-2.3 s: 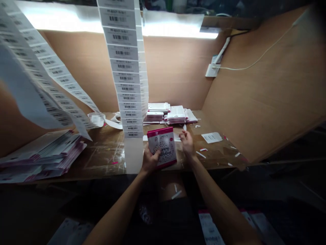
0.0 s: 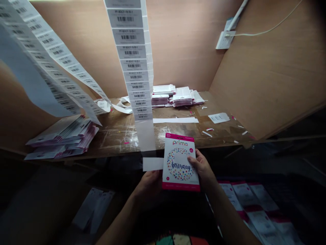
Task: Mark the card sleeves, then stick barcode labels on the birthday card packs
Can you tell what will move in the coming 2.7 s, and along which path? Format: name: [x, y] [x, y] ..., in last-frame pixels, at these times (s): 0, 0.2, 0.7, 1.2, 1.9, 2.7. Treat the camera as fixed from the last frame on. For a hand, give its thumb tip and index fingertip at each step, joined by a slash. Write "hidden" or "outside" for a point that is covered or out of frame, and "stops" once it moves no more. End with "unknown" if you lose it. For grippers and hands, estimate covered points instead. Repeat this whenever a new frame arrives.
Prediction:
stack of pink and white birthday card packs: [180, 163] [181, 165] [175, 163] [173, 163] [164, 168] [141, 123]
white paper band: [157, 164] [155, 165] [151, 166] [169, 163] [165, 170] [142, 124]
long barcode label strip: [133, 67] [133, 67] [133, 67] [133, 67] [133, 67] [132, 79]
left hand: [161, 171]/[170, 169] [163, 167]/[170, 173] [161, 160]/[162, 165] [160, 161]/[166, 161] [163, 172]/[164, 168] [142, 124]/[139, 122]
right hand: [188, 157]/[189, 152] [189, 158]/[188, 150] [181, 158]/[183, 154] [179, 157]/[181, 152] [167, 166]/[173, 157] [154, 165]/[159, 162]

